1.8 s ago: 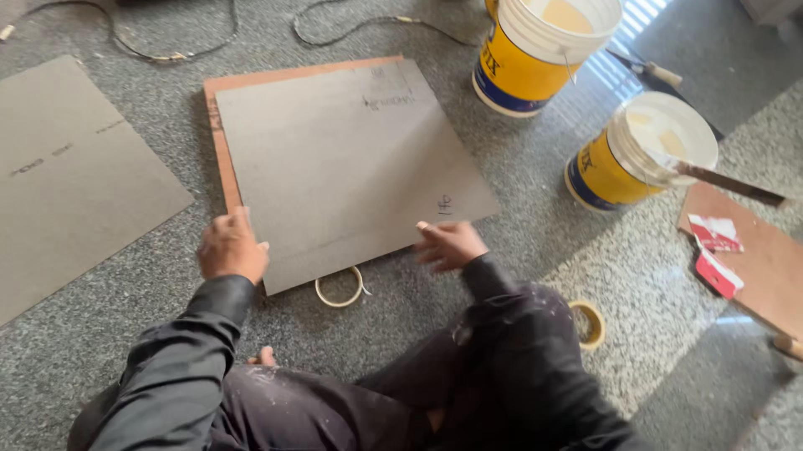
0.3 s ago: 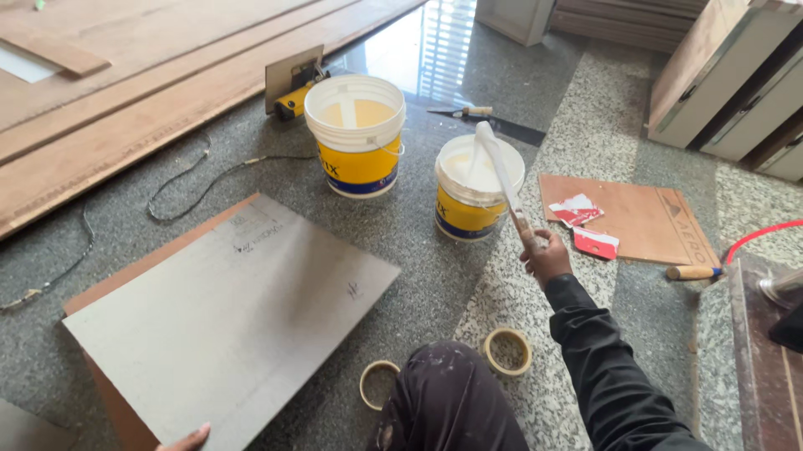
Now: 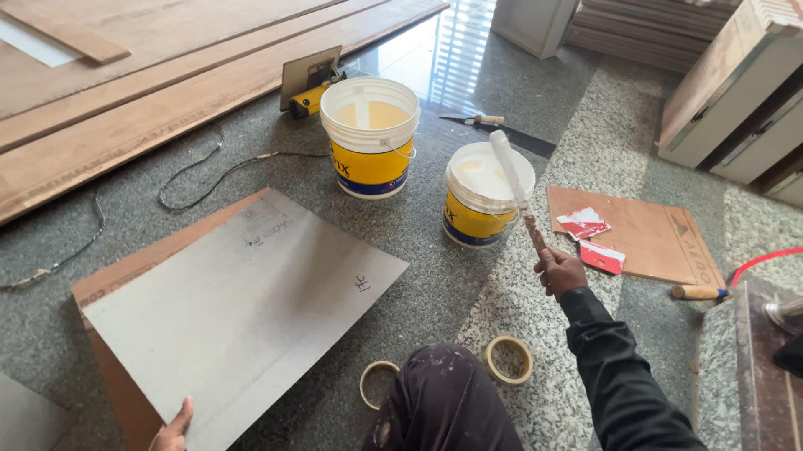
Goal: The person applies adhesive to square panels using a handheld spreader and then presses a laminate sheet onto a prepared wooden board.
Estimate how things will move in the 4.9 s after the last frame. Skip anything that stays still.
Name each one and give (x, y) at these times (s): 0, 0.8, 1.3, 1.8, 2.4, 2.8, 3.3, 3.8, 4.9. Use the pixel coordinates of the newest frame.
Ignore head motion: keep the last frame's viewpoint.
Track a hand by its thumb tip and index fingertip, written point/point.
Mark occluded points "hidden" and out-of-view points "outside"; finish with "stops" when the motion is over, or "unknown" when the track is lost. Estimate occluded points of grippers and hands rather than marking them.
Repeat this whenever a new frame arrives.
square grey laminate sheet: (245, 313) (218, 312) (228, 310) (212, 315) (215, 328) (217, 322) (224, 320) (222, 316) (221, 328)
long wooden glue stick: (519, 198) (265, 353) (273, 385) (509, 165) (509, 208) (526, 203) (246, 377) (251, 384) hidden
left hand: (184, 372)/(193, 372) (167, 370)/(185, 344) (167, 384)/(202, 349) (129, 410)/(157, 386) (110, 434)/(129, 408) (121, 412)/(133, 388) (163, 409)/(195, 368) (189, 380)/(206, 351) (113, 419)/(135, 397)
right hand: (543, 249)/(535, 261) (348, 362)/(346, 367) (364, 397)/(382, 399) (587, 191)/(592, 193) (541, 257)/(545, 250) (540, 254)/(539, 250) (332, 415)/(326, 396) (357, 382)/(372, 401) unknown

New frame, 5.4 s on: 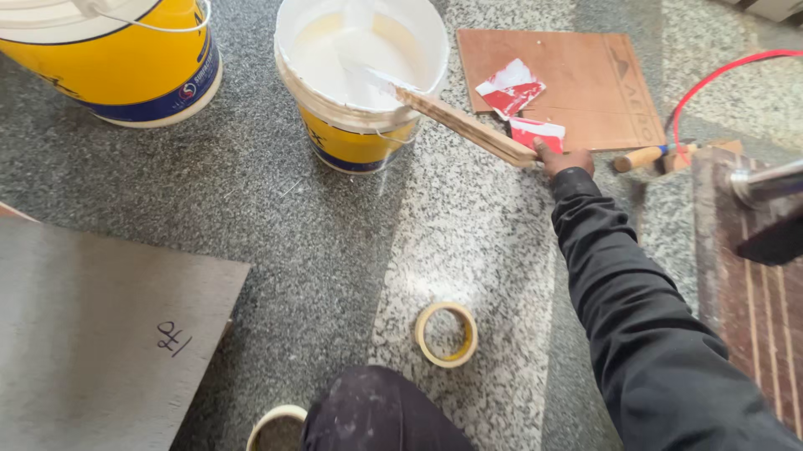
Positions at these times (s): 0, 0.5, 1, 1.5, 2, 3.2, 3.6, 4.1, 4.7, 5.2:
red plastic spreader: (537, 135) (503, 253) outside outside outside outside outside outside outside outside
right hand: (543, 149)/(561, 157) (518, 235)/(510, 211) outside outside outside outside outside outside outside outside

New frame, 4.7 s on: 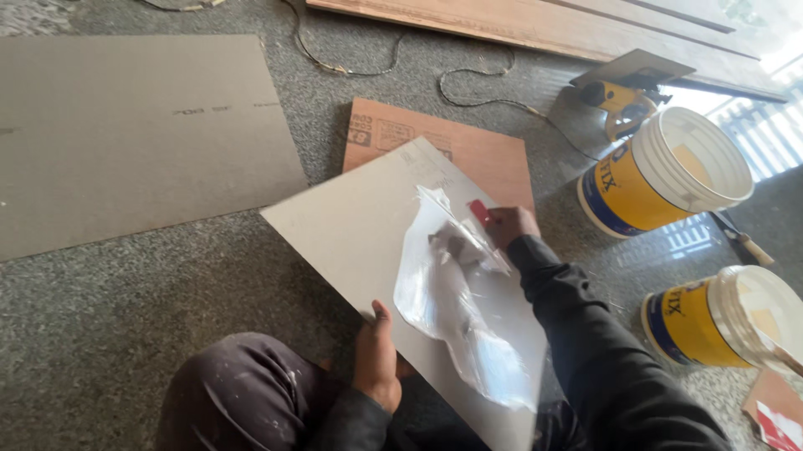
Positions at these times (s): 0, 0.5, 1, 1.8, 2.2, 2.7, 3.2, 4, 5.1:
square grey laminate sheet: (433, 269) (431, 246) (426, 223) (414, 214) (406, 202) (407, 206) (411, 204) (420, 211) (430, 233)
red plastic spreader: (481, 218) (433, 252) (497, 204) (504, 222) (476, 224) (513, 221) (505, 242) (451, 380) (559, 192)
left hand: (376, 302)/(398, 301) (347, 260)/(373, 255) (388, 272)/(381, 250) (373, 264)/(377, 248) (371, 278)/(365, 252) (368, 282)/(361, 254) (382, 294)/(387, 281) (385, 260)/(393, 255) (418, 314)/(429, 306)
right hand: (487, 215)/(488, 210) (457, 253)/(452, 252) (499, 230)/(497, 239) (498, 230)/(489, 225) (483, 229)/(480, 221) (508, 233)/(511, 235) (517, 248)/(516, 237) (479, 366)/(474, 357) (573, 204)/(582, 195)

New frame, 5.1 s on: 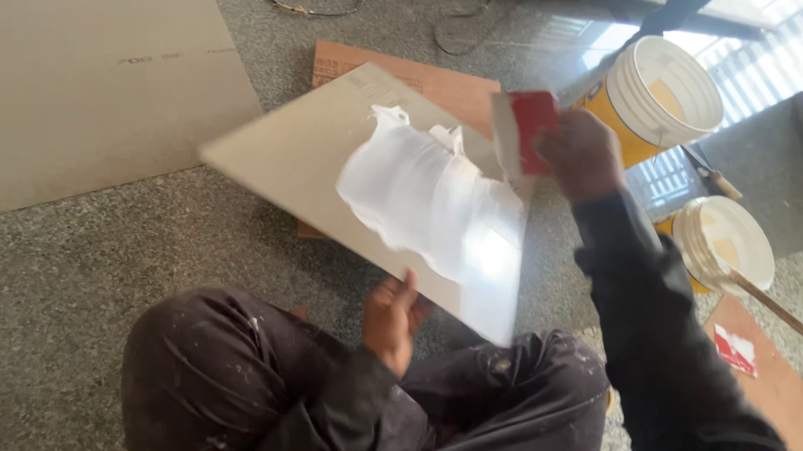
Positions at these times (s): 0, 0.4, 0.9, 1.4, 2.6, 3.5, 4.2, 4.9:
square grey laminate sheet: (395, 182) (393, 201) (393, 199) (404, 199) (414, 166) (431, 177) (423, 174) (419, 173)
red plastic spreader: (524, 133) (322, 197) (447, 214) (491, 231) (563, 222) (455, 172) (433, 209) (416, 238)
left hand: (385, 263)/(398, 255) (344, 274)/(388, 264) (380, 267)/(411, 266) (385, 256)/(409, 252) (424, 258)/(419, 267) (333, 254)/(340, 185) (323, 239)/(334, 167) (320, 240)/(331, 170)
right hand: (538, 145)/(547, 135) (351, 204)/(347, 198) (469, 221)/(460, 214) (507, 241)/(502, 229) (569, 242)/(573, 229) (464, 187)/(458, 181) (427, 245)/(423, 248) (427, 253)/(418, 259)

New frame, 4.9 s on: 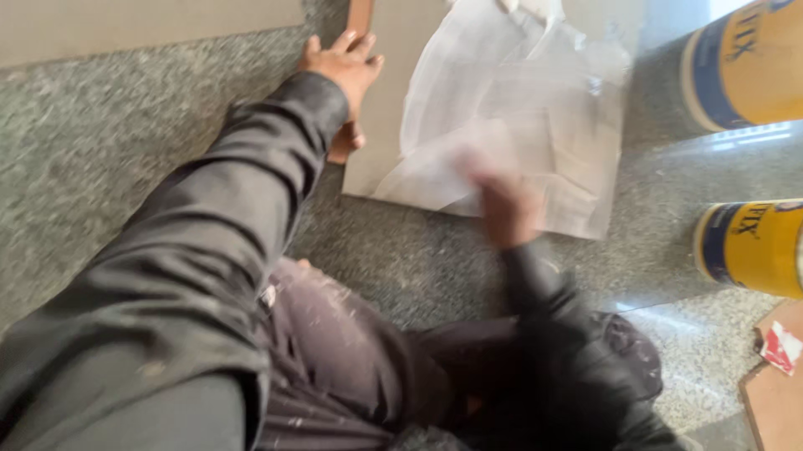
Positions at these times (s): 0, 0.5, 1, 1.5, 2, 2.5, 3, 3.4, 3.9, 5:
square grey laminate sheet: (496, 81) (501, 80) (504, 80) (499, 67) (494, 77) (474, 23) (461, 48) (451, 62) (449, 66) (481, 70)
red plastic spreader: (469, 167) (496, 136) (501, 128) (544, 111) (522, 210) (613, 59) (516, 137) (498, 190) (525, 179) (378, 178)
left hand: (354, 152)/(378, 57) (360, 156)/(385, 64) (371, 129)/(391, 54) (420, 164)/(403, 115) (380, 62)/outside (365, 130)/(300, 36) (329, 138)/(296, 113) (334, 151)/(318, 136) (334, 147)/(318, 134) (358, 105)/(346, 144)
right hand: (480, 189)/(466, 192) (485, 170)/(472, 154) (503, 157)/(501, 137) (533, 134)/(530, 130) (549, 214)/(535, 209) (606, 71)/(609, 74) (518, 165)/(511, 155) (504, 219)/(497, 211) (546, 201)/(551, 201) (413, 183)/(406, 176)

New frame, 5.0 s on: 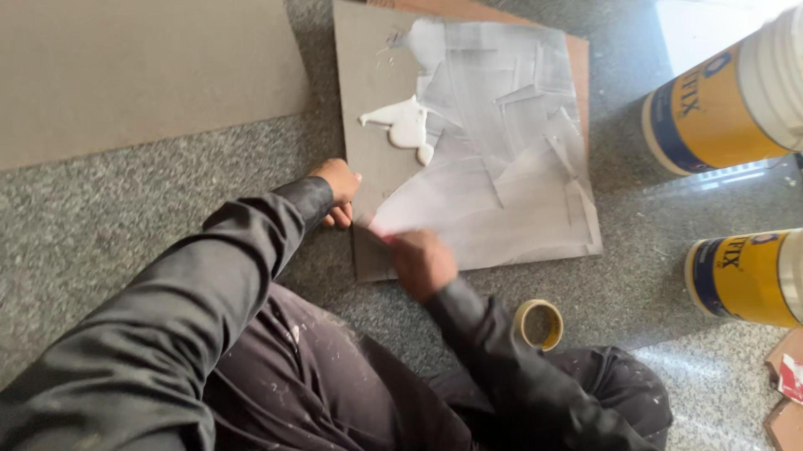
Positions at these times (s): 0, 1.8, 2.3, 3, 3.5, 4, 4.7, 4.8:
square grey laminate sheet: (467, 138) (470, 148) (464, 142) (483, 131) (462, 138) (457, 137) (462, 132) (466, 136)
red plastic spreader: (381, 234) (410, 248) (526, 262) (486, 208) (436, 234) (530, 241) (552, 192) (472, 215)
left hand: (362, 172)/(352, 206) (369, 202)/(364, 151) (388, 208)/(380, 182) (389, 202)/(337, 137) (351, 201)/(312, 162) (347, 192)/(310, 156) (353, 194)/(315, 145) (354, 196)/(316, 145)
right hand: (414, 237)/(407, 231) (432, 274)/(421, 259) (538, 258)/(531, 247) (506, 226)/(512, 226) (482, 230)/(475, 223) (509, 271)/(503, 259) (540, 208)/(536, 204) (486, 236)/(480, 228)

